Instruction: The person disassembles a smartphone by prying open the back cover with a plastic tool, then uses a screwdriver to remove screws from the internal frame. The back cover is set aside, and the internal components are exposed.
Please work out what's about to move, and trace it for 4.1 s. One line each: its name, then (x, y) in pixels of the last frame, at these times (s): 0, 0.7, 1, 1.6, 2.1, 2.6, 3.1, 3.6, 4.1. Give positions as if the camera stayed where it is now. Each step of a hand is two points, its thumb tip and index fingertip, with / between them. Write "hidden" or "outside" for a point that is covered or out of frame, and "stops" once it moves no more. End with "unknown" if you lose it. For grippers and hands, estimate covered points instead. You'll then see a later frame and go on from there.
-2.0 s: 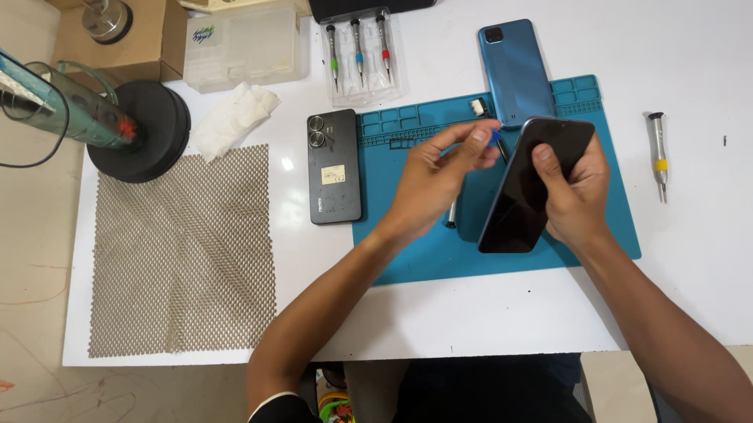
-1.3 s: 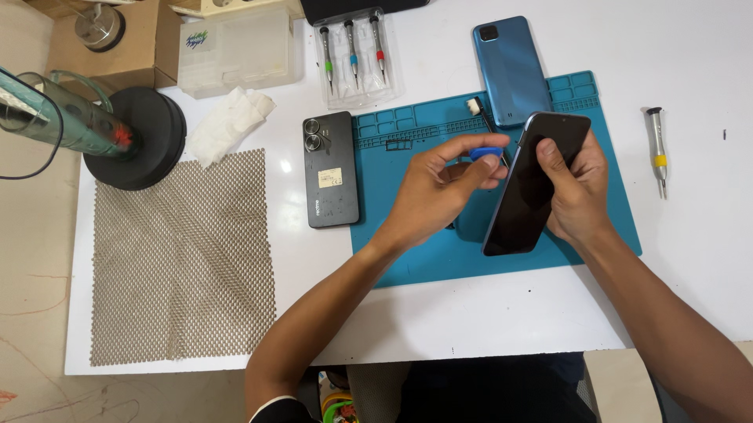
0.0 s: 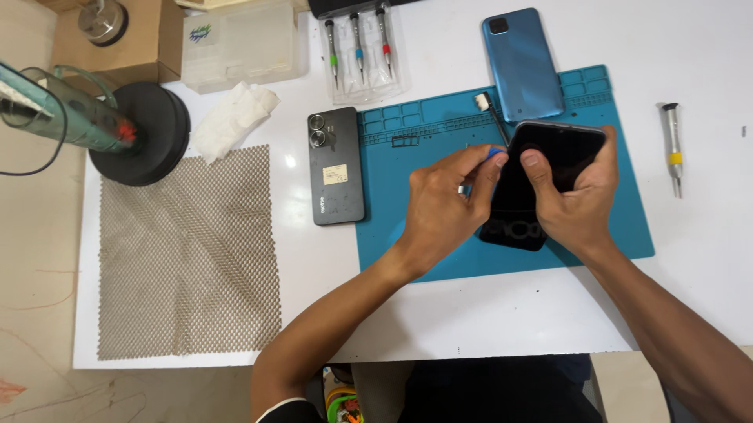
blue plastic pry pick: (497, 153) (511, 142) (509, 147) (510, 156) (510, 151) (509, 151) (500, 149) (500, 149) (496, 154)
left hand: (505, 160)/(504, 151) (518, 150)/(522, 141) (517, 156)/(519, 146) (521, 163)/(515, 150) (516, 157)/(510, 145) (513, 160)/(508, 154) (511, 157)/(510, 152) (507, 161)/(508, 155) (505, 163)/(501, 164)
right hand: (526, 156)/(559, 144) (550, 152)/(552, 141) (550, 156)/(551, 143) (541, 161)/(566, 153) (533, 164)/(568, 154) (532, 167)/(568, 156) (535, 168)/(566, 155) (532, 168)/(563, 157) (528, 169)/(556, 154)

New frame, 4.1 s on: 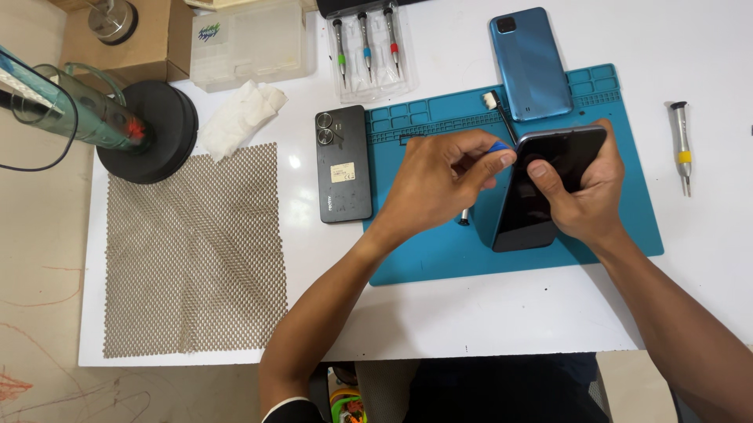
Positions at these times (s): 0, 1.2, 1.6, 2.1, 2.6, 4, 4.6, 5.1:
black smartphone body: (544, 188) (540, 192) (532, 192) (535, 185) (533, 185) (521, 195) (521, 198) (521, 202)
blue plastic pry pick: (500, 149) (514, 151) (507, 151) (494, 138) (497, 131) hidden hidden hidden
left hand: (510, 158)/(505, 159) (523, 160)/(523, 143) (516, 159)/(513, 143) (503, 147)/(502, 132) (503, 140)/(501, 126) (514, 165)/(527, 140) (527, 171)/(543, 149) (518, 176)/(539, 155)
right hand: (532, 165)/(561, 150) (545, 159)/(555, 146) (532, 161)/(549, 145) (522, 164)/(557, 152) (517, 164)/(557, 152) (496, 180)/(531, 159) (491, 188)/(533, 165) (488, 191)/(527, 169)

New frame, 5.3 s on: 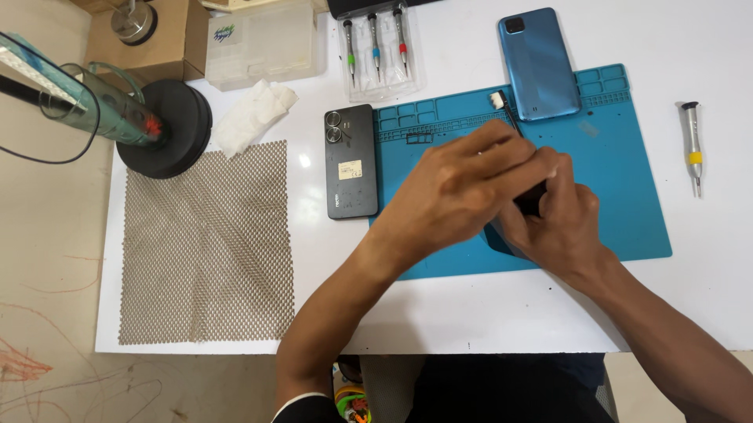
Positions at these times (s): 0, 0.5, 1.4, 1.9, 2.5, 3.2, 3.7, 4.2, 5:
black smartphone body: (528, 202) (526, 208) (526, 170) (529, 163) (530, 156) (533, 148) (529, 144) (540, 139) (532, 148)
phone back cover with dark inside: hidden hidden (531, 170) (535, 163) (535, 153) (538, 145) (534, 143) (543, 136) (536, 148)
blue plastic pry pick: hidden hidden (536, 143) (508, 149) (501, 151) (494, 152) (490, 152) (501, 142) (494, 146)
left hand: (521, 175)/(544, 160) (526, 173)/(542, 153) (544, 162)/(553, 118) (524, 156)/(521, 141) (524, 146)/(494, 178) (516, 143)/(507, 172) (506, 145)/(512, 158) (518, 138)/(516, 162) (512, 141)/(515, 166)
right hand: (494, 188)/(530, 165) (499, 183)/(518, 129) (571, 160)/(542, 99) (545, 186)/(561, 106) (553, 150)/(535, 113) (554, 131)/(533, 117) (552, 129)/(532, 113) (558, 123)/(536, 108) (556, 127)/(532, 115)

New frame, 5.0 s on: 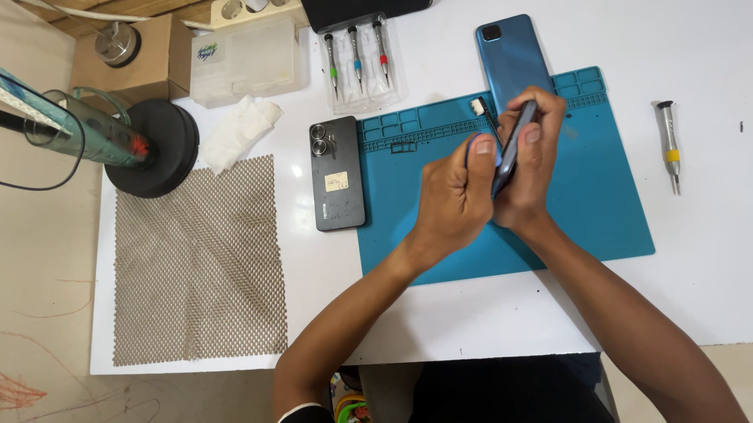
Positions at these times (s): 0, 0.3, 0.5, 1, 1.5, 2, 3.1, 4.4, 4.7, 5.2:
black smartphone body: (511, 148) (514, 149) (514, 151) (516, 155) (511, 156) (515, 149) (481, 151) (478, 146) stops
phone back cover with dark inside: (514, 148) (518, 147) (517, 151) (519, 155) (515, 156) (518, 149) (484, 154) (480, 149) stops
blue plastic pry pick: (473, 148) (478, 150) (484, 149) (490, 155) (493, 158) (485, 152) (449, 137) (452, 138) (441, 156) (449, 168)
left hand: (489, 142)/(495, 167) (500, 143)/(501, 172) (502, 143)/(497, 179) (509, 154)/(504, 181) (517, 163)/(500, 187) (507, 151)/(502, 177) (466, 133)/(465, 171) (468, 136)/(458, 168) (456, 152)/(461, 171) (464, 163)/(461, 171)
right hand: (532, 127)/(510, 116) (535, 137)/(511, 118) (533, 140)/(511, 120) (539, 134)/(511, 118) (535, 137)/(502, 119) (539, 137)/(515, 108) (496, 110)/(500, 98) (491, 98)/(499, 92) (493, 98)/(502, 90) (494, 101)/(503, 98)

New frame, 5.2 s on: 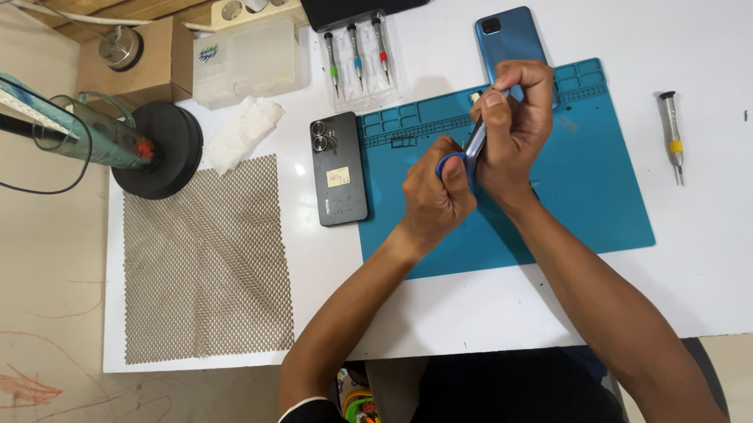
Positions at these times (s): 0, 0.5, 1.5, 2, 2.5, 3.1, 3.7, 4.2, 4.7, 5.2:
black smartphone body: (474, 141) (472, 144) (472, 145) (472, 164) (483, 168) (506, 156) (514, 155) (518, 157) (494, 158) (525, 162)
phone back cover with dark inside: (478, 143) (476, 147) (477, 147) (481, 169) (489, 170) (511, 159) (518, 157) (520, 160) (497, 160) (530, 164)
blue plastic pry pick: (447, 162) (446, 170) (445, 173) (442, 147) (465, 126) (490, 151) (496, 187) (496, 224) (486, 254) (430, 163)
left hand: (462, 157)/(459, 165) (463, 163)/(460, 167) (459, 165)/(455, 172) (456, 143)/(461, 169) (469, 124)/(473, 151) (502, 155)/(495, 177) (511, 192)/(499, 220) (512, 228)/(501, 242) (496, 252)/(481, 265) (442, 157)/(437, 145)
right hand: (492, 95)/(501, 92) (489, 97)/(500, 90) (494, 88)/(501, 86) (504, 69)/(479, 89) (514, 90)/(477, 97) (533, 81)/(521, 82) (517, 84)/(533, 78) (525, 82)/(540, 76) (509, 90)/(530, 89) (549, 69)/(564, 78)

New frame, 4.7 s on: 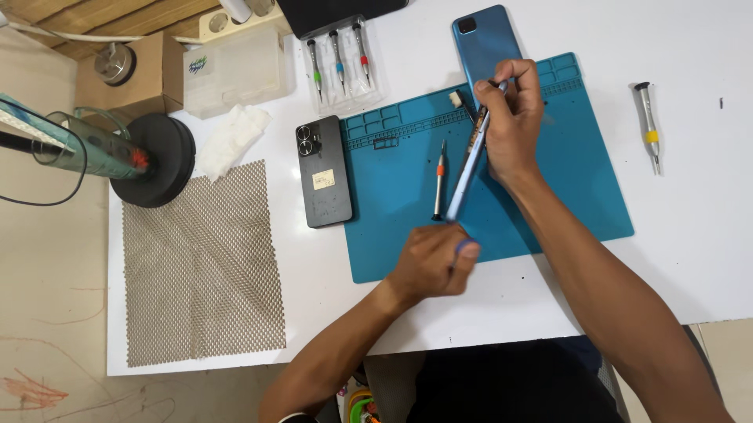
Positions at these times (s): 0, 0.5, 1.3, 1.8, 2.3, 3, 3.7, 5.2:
black smartphone body: (471, 153) (499, 156) (476, 158) (460, 149) (439, 146) (436, 148) (436, 147) (415, 110)
phone back cover with dark inside: (474, 155) (503, 157) (479, 159) (463, 151) (477, 142) (542, 125) (580, 128) (570, 129)
blue plastic pry pick: (464, 246) (410, 160) (403, 156) hidden hidden hidden hidden hidden
left hand: (474, 243)/(462, 257) (422, 155)/(417, 143) (475, 179)/(470, 145) (463, 174)/(453, 131) (449, 146)/(453, 138) (438, 146)/(435, 123) (438, 147)/(433, 122) (408, 127)/(393, 85)
right hand: (481, 87)/(501, 85) (516, 65)/(530, 73) (475, 95)/(478, 78) (450, 131)/(459, 72) (458, 112)/(460, 77) (550, 88)/(563, 53) (586, 92)/(607, 68) (461, 134)/(458, 133)

